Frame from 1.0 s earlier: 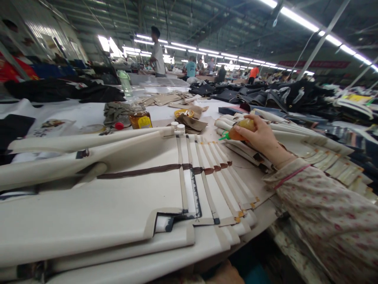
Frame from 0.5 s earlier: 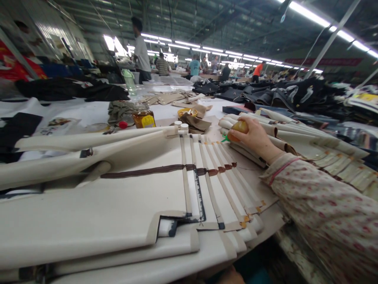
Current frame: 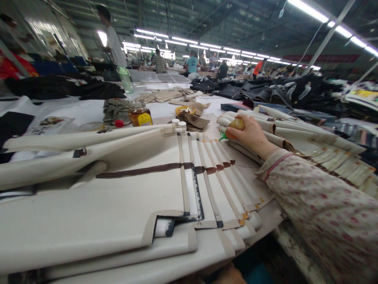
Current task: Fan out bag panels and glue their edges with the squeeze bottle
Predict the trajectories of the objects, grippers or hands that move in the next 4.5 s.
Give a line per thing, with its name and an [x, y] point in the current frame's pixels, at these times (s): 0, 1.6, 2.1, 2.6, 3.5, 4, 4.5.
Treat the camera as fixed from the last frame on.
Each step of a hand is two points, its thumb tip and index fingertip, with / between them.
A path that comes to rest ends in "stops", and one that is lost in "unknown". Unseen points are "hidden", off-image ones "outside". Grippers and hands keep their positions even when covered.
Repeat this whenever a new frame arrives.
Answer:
amber glue squeeze bottle with green nozzle: [236, 127] [240, 136] [264, 154] [268, 162] [277, 173] [277, 176] [292, 188]
right hand: [228, 130]/[234, 119] [234, 140]/[242, 129] [257, 153]/[265, 143] [261, 162]/[270, 150] [272, 173]/[280, 161] [274, 177]/[283, 164] [291, 190]/[300, 177]

